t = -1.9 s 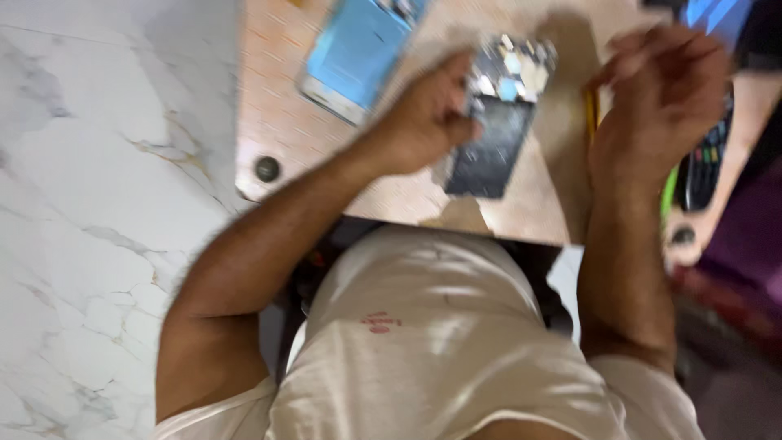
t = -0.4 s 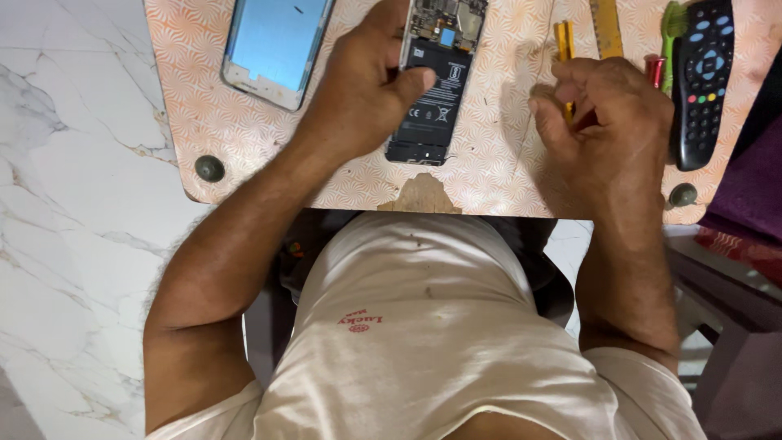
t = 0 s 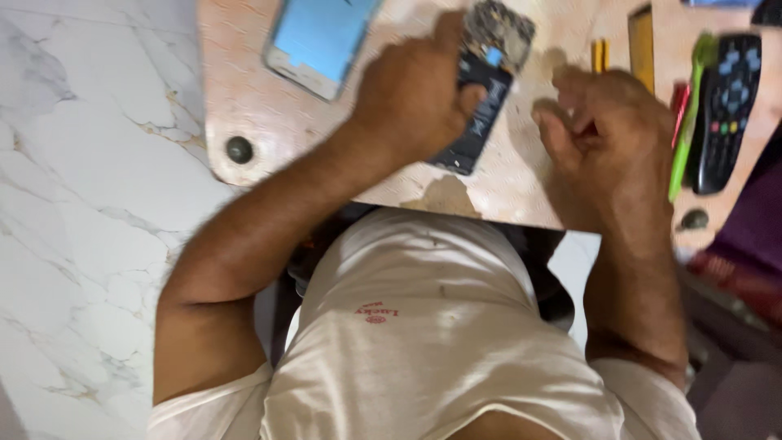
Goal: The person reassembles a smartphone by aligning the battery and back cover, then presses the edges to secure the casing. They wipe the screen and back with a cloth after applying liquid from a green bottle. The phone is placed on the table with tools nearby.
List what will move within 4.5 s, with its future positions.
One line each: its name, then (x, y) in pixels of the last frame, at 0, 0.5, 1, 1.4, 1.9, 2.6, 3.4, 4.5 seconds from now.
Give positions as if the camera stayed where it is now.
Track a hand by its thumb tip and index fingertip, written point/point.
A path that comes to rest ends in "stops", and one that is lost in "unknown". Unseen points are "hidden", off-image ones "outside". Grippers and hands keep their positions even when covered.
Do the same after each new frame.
opened smartphone with exposed black battery: (485, 88) (490, 113) (490, 130) stops
light blue phone back cover: (328, 22) (328, 22) (321, 0) outside (370, 7) (454, 69) (448, 58) (450, 32)
left hand: (477, 94)/(450, 30) (453, 126)/(460, 90) (360, 98)/(304, 17) (356, 90)/(305, 10) (383, 60)/outside (420, 81)/(447, 57) (433, 87)/(465, 13) (409, 23)/outside
right hand: (543, 114)/(563, 99) (516, 69)/(526, 57) (367, 10)/(374, 1) (365, 9)/(373, 3) (502, 61)/(505, 57) (549, 80)/(536, 71) (500, 58)/(498, 47) (474, 89)/(477, 71)

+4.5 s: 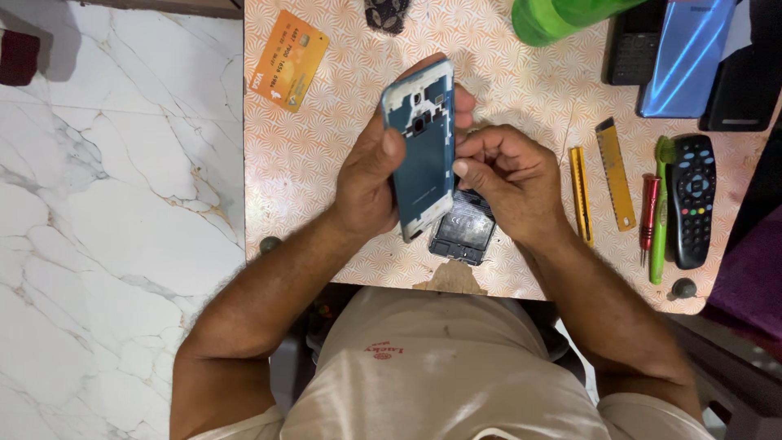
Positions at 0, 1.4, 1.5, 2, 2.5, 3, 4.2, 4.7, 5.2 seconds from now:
light blue phone back cover: (419, 149) (428, 170) (428, 169) (427, 170) (444, 175) (454, 181) (455, 188) (436, 200) (434, 198)
left hand: (387, 137)/(436, 75) (435, 185)/(436, 93) (434, 183)/(436, 95) (438, 191)/(439, 100) (447, 234)/(450, 114) (458, 258)/(461, 124) (462, 272)/(467, 135) (441, 216)/(453, 126) (432, 187)/(451, 124)
right hand: (458, 166)/(460, 152) (497, 146)/(488, 138) (503, 145)/(493, 132) (501, 153)/(500, 126) (474, 160)/(497, 137) (477, 162)/(514, 137) (472, 170)/(503, 150) (454, 176)/(464, 158) (455, 175)/(459, 166)

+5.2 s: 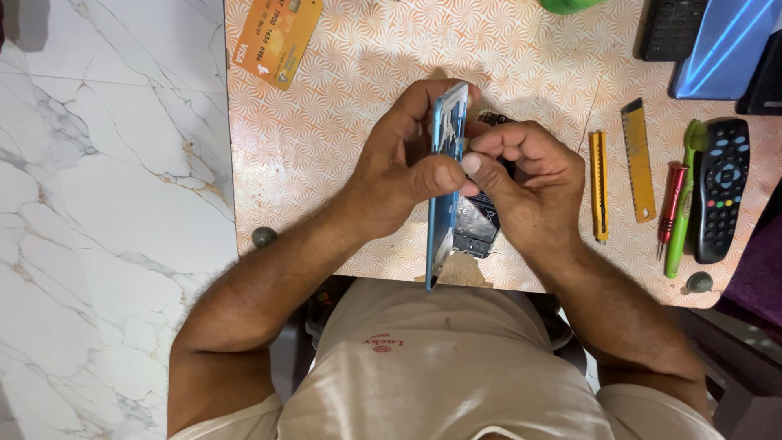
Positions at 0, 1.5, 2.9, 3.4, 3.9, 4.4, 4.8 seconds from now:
left hand: (447, 181)/(468, 100) (455, 164)/(478, 107) (452, 167)/(476, 113) (451, 166)/(481, 112) (457, 160)/(483, 109) (451, 156)/(478, 104) (454, 160)/(475, 105)
right hand: (469, 158)/(475, 148) (475, 155)/(472, 144) (477, 171)/(465, 156) (486, 167)/(477, 156) (490, 162)/(491, 148) (478, 167)/(481, 151) (470, 167)/(467, 160)

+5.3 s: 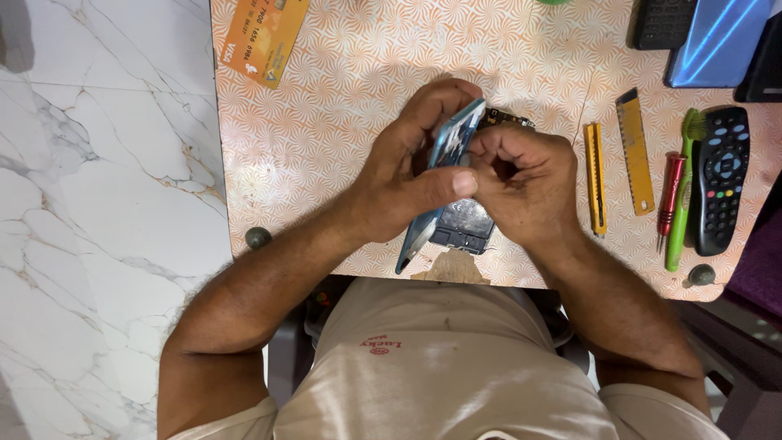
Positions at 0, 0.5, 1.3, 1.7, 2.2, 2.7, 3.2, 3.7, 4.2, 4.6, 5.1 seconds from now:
light blue phone back cover: (437, 183) (435, 178) (424, 163) (430, 179) (430, 178) (435, 182) (471, 146) (480, 95) (465, 105) (469, 106) (475, 101)
yellow utility knife: (595, 178) (595, 178) (600, 147) (620, 176) (574, 187) (625, 148) stops
left hand: (468, 183)/(473, 119) (458, 145)/(477, 96) (428, 108)/(474, 77) (429, 131)/(492, 113) (430, 132)/(492, 111) (456, 155)/(498, 127) (455, 188)/(431, 113) (470, 140)/(474, 136) (483, 154)/(485, 153) (481, 149)/(490, 151) (486, 148)/(486, 155)
right hand: (463, 161)/(470, 165) (484, 143)/(472, 143) (604, 163)/(617, 171) (611, 179)/(619, 170) (584, 191)/(574, 165) (541, 167)/(574, 120) (538, 120)/(534, 119) (571, 102)/(570, 97) (550, 116)/(548, 114) (554, 118)/(554, 123) (555, 116)/(592, 68)

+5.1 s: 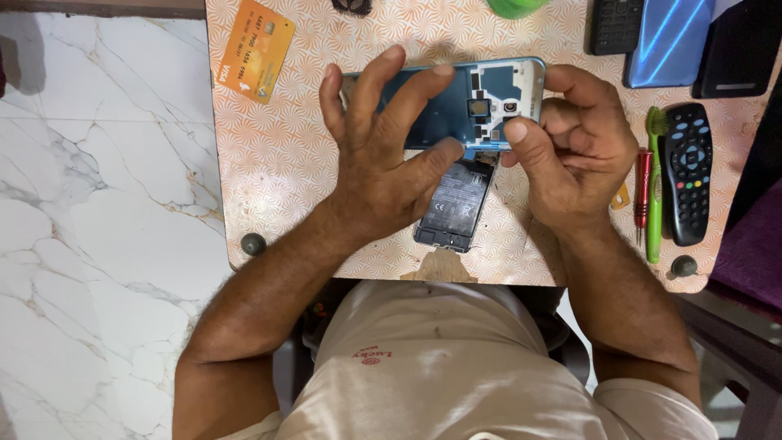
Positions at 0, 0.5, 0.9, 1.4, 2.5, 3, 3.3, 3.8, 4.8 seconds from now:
light blue phone back cover: (444, 110) (453, 125) (460, 138) (453, 137) (453, 121) (425, 92) (447, 101) (442, 84) (442, 94)
yellow utility knife: (560, 137) (560, 137) (560, 137) (560, 137) (560, 137) (560, 137) (579, 132) (690, 164) (563, 182)
left hand: (458, 152)/(458, 158) (442, 182)/(455, 173) (440, 198)/(448, 174) (440, 195)/(449, 177) (383, 161)/(300, 55) (386, 117)/(385, 97) (412, 124)/(408, 112) (405, 105)/(402, 81) (408, 114)/(408, 93)
right hand: (517, 119)/(546, 74) (521, 144)/(523, 112) (517, 158)/(520, 114) (516, 149)/(519, 110) (524, 148)/(559, 135) (669, 111)/(692, 97) (577, 154)/(594, 133) (662, 159)/(759, 90) (567, 184)/(554, 162)

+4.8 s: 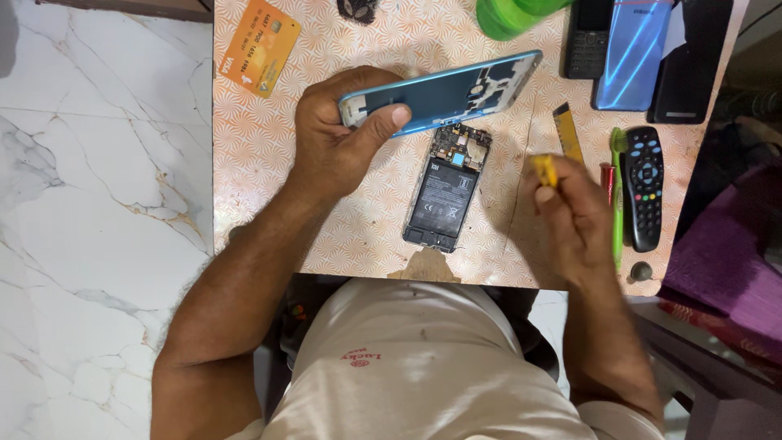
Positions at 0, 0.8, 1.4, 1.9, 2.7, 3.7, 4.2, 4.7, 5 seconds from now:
light blue phone back cover: (440, 95) (441, 101) (454, 143) (462, 133) stops
yellow utility knife: (546, 174) (565, 161) (592, 166) (602, 161) (583, 223) (558, 186) stops
left hand: (408, 111)/(408, 93) (405, 115)/(409, 100) (403, 154)/(404, 133) (433, 158)/(446, 147) (422, 141)/(436, 143) (425, 145)/(438, 144) stops
right hand: (543, 186)/(531, 167) (637, 159)/(617, 124) (527, 149)/(577, 120) (534, 148)/(586, 126) (529, 204)/(539, 184) (505, 166)/(527, 153) (503, 166)/(525, 152) (507, 165)/(531, 151) (508, 168)/(532, 155)

